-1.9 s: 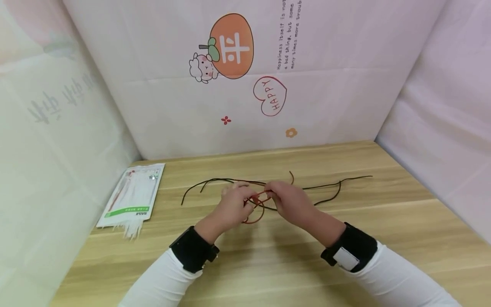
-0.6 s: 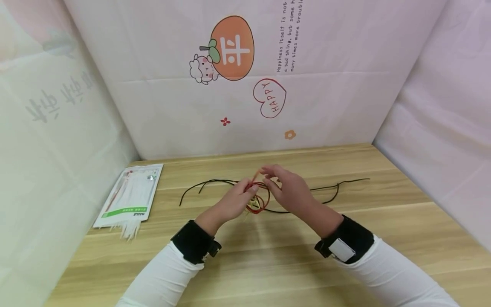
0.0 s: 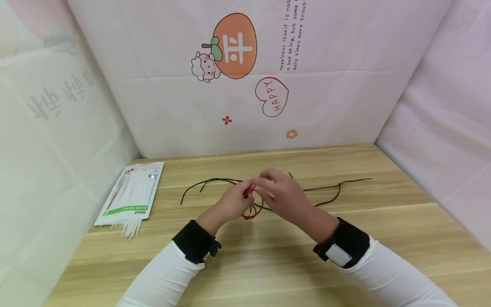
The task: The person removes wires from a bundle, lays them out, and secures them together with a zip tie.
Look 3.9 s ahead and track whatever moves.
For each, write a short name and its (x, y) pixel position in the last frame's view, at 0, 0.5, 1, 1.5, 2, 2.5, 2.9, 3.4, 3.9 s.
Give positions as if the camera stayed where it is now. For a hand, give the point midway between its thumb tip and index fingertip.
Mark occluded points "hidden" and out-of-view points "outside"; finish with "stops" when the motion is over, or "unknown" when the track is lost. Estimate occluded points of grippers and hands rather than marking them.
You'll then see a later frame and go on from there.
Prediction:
red wire: (252, 209) (252, 201) (243, 202) (243, 196) (235, 197) (241, 194) (241, 192) (239, 191) (237, 196)
yellow wire: (252, 209) (244, 210) (239, 208) (227, 215) (215, 222) (207, 221) (201, 221) (193, 220) (179, 236)
left hand: (259, 195) (260, 186) (251, 193) (244, 203) (227, 206) (219, 206) (216, 209) (202, 210) (197, 219)
right hand: (260, 188) (273, 189) (274, 185) (284, 186) (297, 174) (308, 175) (308, 171) (311, 171) (314, 171)

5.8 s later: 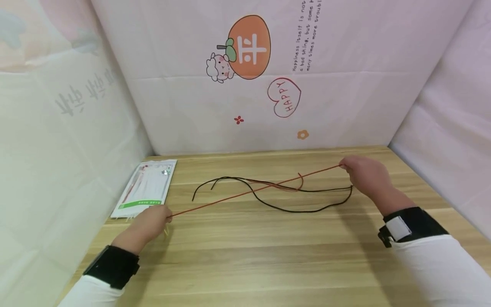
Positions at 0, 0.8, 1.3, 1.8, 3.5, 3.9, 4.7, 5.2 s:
red wire: (252, 192) (259, 194) (274, 192) (276, 180) (295, 173) (280, 185) stops
yellow wire: (166, 232) (158, 242) (152, 244) (164, 227) (170, 232) stops
left hand: (177, 223) (171, 226) (172, 223) (173, 207) (195, 189) (192, 185) (177, 231) (177, 241)
right hand: (346, 166) (359, 169) (366, 168) (371, 168) (377, 183) (369, 171) (308, 210) (306, 213)

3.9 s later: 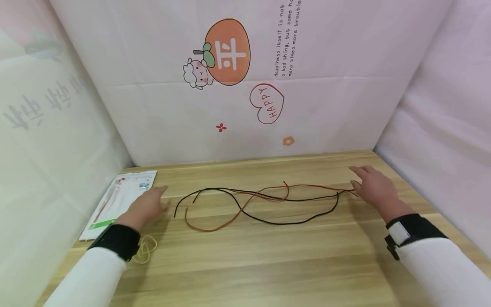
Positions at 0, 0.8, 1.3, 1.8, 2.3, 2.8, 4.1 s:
yellow wire: (144, 248) (144, 248) (146, 247) (191, 213) (235, 207) (243, 213) (246, 217)
left hand: (171, 198) (152, 250) (152, 261) (196, 219) (245, 214) (250, 206) (263, 216)
right hand: (355, 178) (292, 223) (289, 226) (269, 215) (252, 205) (249, 206) (258, 219)

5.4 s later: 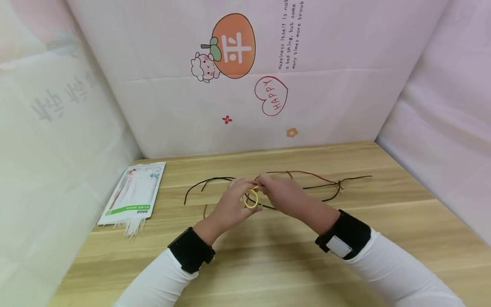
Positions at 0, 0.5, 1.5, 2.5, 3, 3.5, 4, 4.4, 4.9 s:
yellow wire: (251, 198) (251, 195) (264, 208) (262, 201) (257, 201) (248, 181) (252, 183) (258, 189) (251, 186)
left hand: (266, 199) (250, 197) (265, 206) (267, 203) (255, 197) (256, 190) (253, 197) (248, 207) (244, 196)
right hand: (264, 191) (275, 186) (277, 181) (281, 199) (283, 204) (288, 191) (290, 195) (301, 187) (302, 184)

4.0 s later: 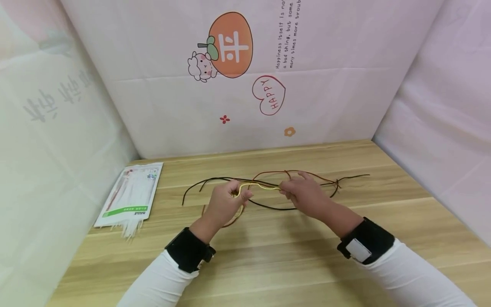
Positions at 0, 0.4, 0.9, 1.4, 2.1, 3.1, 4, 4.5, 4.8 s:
yellow wire: (250, 183) (256, 189) (249, 186) (253, 191) (254, 183) (252, 179) (263, 184) (265, 177) (267, 192)
left hand: (252, 197) (247, 207) (242, 196) (231, 204) (226, 193) (211, 178) (215, 195) (217, 192) (215, 206)
right hand: (289, 195) (300, 187) (300, 184) (307, 181) (309, 181) (306, 179) (328, 173) (330, 175) (334, 177)

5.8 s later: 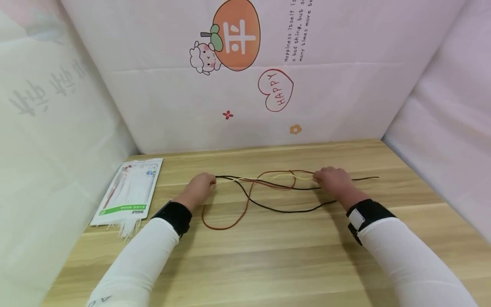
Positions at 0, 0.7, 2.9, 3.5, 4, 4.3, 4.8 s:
yellow wire: (264, 179) (266, 191) (271, 197) stops
white zip tie: hidden hidden hidden (84, 211) (73, 191) (63, 174) (235, 217)
left hand: (219, 186) (224, 192) (109, 227) (75, 193) (40, 174) (53, 151) (228, 163)
right hand: (320, 182) (321, 185) (288, 230) (286, 230) (287, 230) (286, 227) (273, 207)

